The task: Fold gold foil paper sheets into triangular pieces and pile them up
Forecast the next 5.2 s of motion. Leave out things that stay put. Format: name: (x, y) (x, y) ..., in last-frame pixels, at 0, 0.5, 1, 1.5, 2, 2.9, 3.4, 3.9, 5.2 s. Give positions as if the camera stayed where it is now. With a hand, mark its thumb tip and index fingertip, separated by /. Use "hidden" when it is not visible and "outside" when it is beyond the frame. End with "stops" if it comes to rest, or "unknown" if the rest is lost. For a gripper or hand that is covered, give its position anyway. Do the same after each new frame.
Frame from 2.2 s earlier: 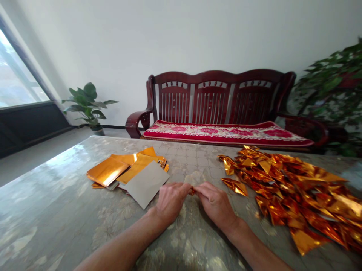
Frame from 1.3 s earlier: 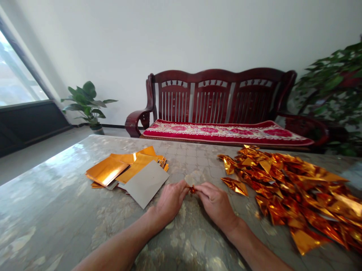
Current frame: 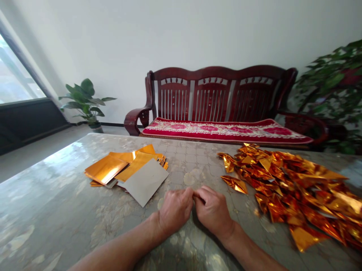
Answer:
folded gold foil piece: (195, 195) (193, 184) (192, 185) (191, 187) (191, 186) (192, 180) (189, 181) (206, 164) hidden
left hand: (189, 197)/(190, 202) (185, 185)/(185, 191) (189, 186)/(188, 187) (185, 184)/(187, 187) (185, 183)/(188, 184) (183, 182)/(185, 179) (182, 181)/(183, 180) (181, 180)/(183, 174) (183, 184)/(189, 187)
right hand: (198, 193)/(192, 200) (203, 184)/(197, 177) (199, 185)/(198, 189) (195, 189)/(193, 195) (205, 187)/(195, 179) (205, 184)/(197, 177) (202, 186)/(194, 185) (221, 171)/(214, 168) (260, 166)/(249, 163)

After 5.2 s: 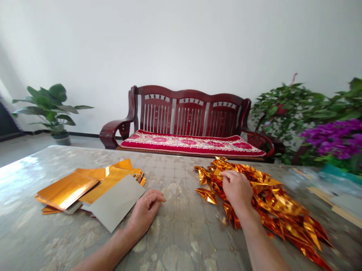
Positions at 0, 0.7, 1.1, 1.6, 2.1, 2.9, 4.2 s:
gold foil sheet with grey back: (115, 202) (115, 202) (121, 201) (123, 206) (158, 201) (163, 206) (166, 197)
left hand: (159, 200)/(165, 202) (142, 182)/(149, 180) (122, 189)/(119, 178) (124, 195)/(121, 196) (150, 197)/(150, 201) (155, 195)/(158, 191) (160, 211)/(160, 216)
right hand: (226, 177)/(218, 174) (180, 201)/(173, 204) (180, 202)/(172, 204) (179, 202)/(172, 204) (174, 202)/(169, 198) (171, 198)/(171, 197) (174, 211)/(173, 215)

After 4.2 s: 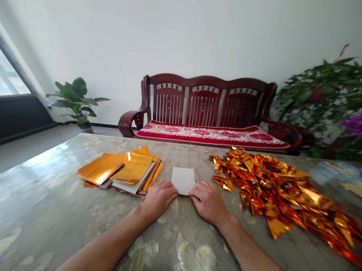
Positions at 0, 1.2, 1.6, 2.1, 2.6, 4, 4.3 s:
left hand: (178, 193)/(178, 197) (176, 191)/(173, 197) (173, 187)/(169, 194) (174, 188)/(169, 194) (173, 188)/(168, 193) (173, 188)/(168, 190) (178, 194)/(180, 194)
right hand: (192, 194)/(190, 198) (193, 190)/(195, 197) (192, 188)/(195, 194) (192, 188)/(197, 195) (192, 189)/(196, 195) (193, 190)/(198, 195) (190, 190)/(189, 188)

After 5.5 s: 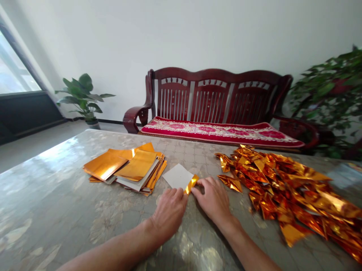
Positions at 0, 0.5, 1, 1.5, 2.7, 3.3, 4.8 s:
gold foil sheet with grey back: (180, 179) (185, 180) (190, 176) (191, 180) stops
left hand: (182, 203)/(185, 202) (189, 199)/(200, 193) (184, 186)/(183, 189) (183, 186)/(180, 191) (181, 184)/(176, 188) (181, 184)/(176, 183) (177, 184)/(175, 186)
right hand: (195, 187)/(197, 185) (200, 182)/(197, 180) (197, 187)/(194, 185) (197, 190)/(196, 192) (198, 187)/(202, 193) (198, 187)/(203, 193) (204, 195)/(200, 199)

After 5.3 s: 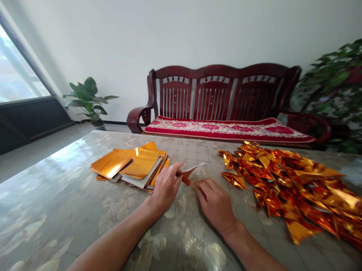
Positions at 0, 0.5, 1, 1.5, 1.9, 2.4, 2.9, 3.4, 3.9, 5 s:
gold foil sheet with grey back: (190, 172) (193, 180) (194, 179) (194, 179) (193, 179) (194, 179) (194, 179) (194, 180) (193, 180) (187, 196)
left hand: (180, 175)/(182, 166) (189, 188)/(196, 182) (187, 185)/(183, 188) (186, 186)/(184, 189) (184, 184)/(183, 187) (185, 182)/(179, 186) (185, 182)/(179, 185) (185, 183)/(184, 180) (184, 199)/(189, 192) (185, 183)/(192, 179)
right hand: (200, 187)/(196, 187) (200, 189)/(196, 191) (205, 192)/(196, 186) (202, 190)/(201, 192) (202, 188)/(203, 191) (204, 187)/(206, 192) (204, 186)/(206, 191) (203, 187)/(204, 184) (201, 194)/(195, 193) (201, 194)/(191, 195)

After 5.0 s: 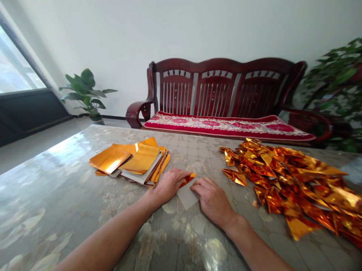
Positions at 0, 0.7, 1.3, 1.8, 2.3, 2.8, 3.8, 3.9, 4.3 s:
gold foil sheet with grey back: (188, 192) (188, 192) (190, 187) (190, 187) (191, 181) stops
left hand: (186, 179)/(193, 176) (182, 181)/(191, 170) (190, 197)/(189, 186) (183, 202)/(187, 191) (186, 185)/(186, 188) (183, 181)/(180, 184) (181, 181)/(179, 182) (180, 181)/(179, 182) (180, 180)/(180, 177)
right hand: (202, 190)/(191, 191) (199, 187)/(193, 187) (198, 195)/(195, 186) (199, 194)/(195, 187) (200, 193)/(198, 183) (200, 178)/(200, 181) stops

